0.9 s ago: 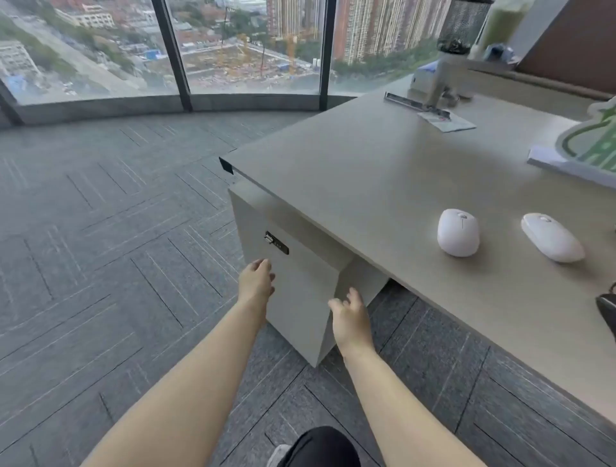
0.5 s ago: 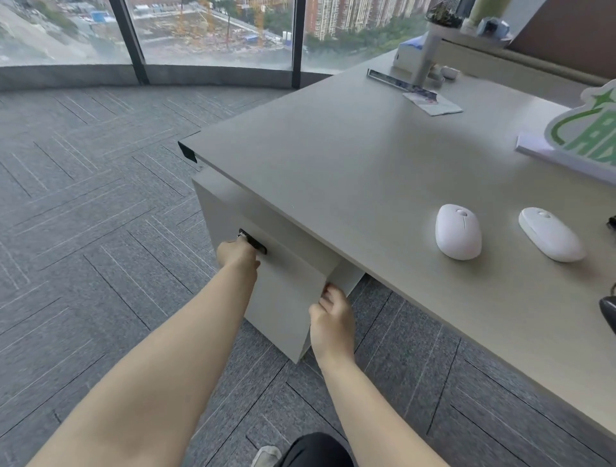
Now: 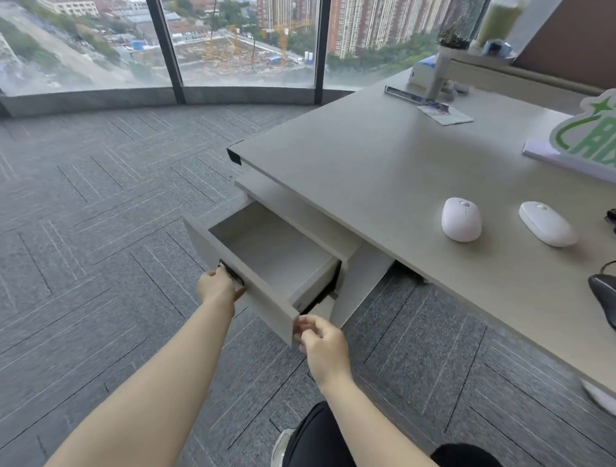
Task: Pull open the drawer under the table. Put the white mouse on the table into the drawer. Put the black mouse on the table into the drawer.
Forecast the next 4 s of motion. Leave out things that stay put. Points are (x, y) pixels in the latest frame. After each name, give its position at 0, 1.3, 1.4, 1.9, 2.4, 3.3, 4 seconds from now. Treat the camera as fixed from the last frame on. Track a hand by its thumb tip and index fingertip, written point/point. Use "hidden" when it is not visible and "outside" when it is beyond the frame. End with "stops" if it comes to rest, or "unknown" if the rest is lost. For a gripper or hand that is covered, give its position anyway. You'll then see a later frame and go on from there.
gray cabinet drawer: (265, 264) (225, 290) stops
rounded white wireless mouse: (461, 220) (461, 220) (463, 217) (434, 187) (221, 256) (234, 272) hidden
slim white wireless mouse: (547, 223) (547, 223) (547, 216) (500, 198) (273, 246) hidden (291, 277)
left hand: (224, 269)/(227, 271) (451, 230)/(436, 202) (482, 232)/(457, 197) (443, 199)/(425, 160) (227, 267)/(216, 253) (325, 202)/(325, 197) outside
right hand: (305, 336)/(290, 325) (533, 234)/(538, 205) (534, 230)/(546, 200) (493, 209)/(511, 173) (271, 255)/(272, 231) (381, 207)/(371, 199) outside

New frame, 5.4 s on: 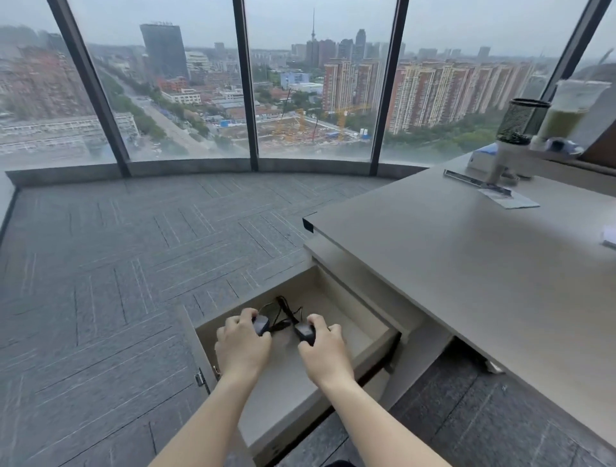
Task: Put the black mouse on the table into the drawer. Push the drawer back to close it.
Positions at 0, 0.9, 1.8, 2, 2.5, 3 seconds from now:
gray cabinet drawer: (289, 351) (289, 351) (302, 340) (312, 329) (332, 313) (344, 304)
black wired mouse: (258, 326) (260, 410) (260, 410) (260, 410) (260, 410) hidden
black wired mouse: (306, 332) (302, 394) (302, 394) (302, 394) (302, 394) hidden
left hand: (264, 334)/(255, 315) (237, 338)/(238, 325) (230, 403)/(246, 384) (266, 374)/(277, 360) (322, 323)/(325, 315) (347, 304)/(347, 299)
right hand: (306, 342)/(307, 317) (309, 385)/(301, 376) (269, 454)/(292, 419) (308, 417)/(331, 393) (368, 361)/(407, 348) (394, 343)/(412, 342)

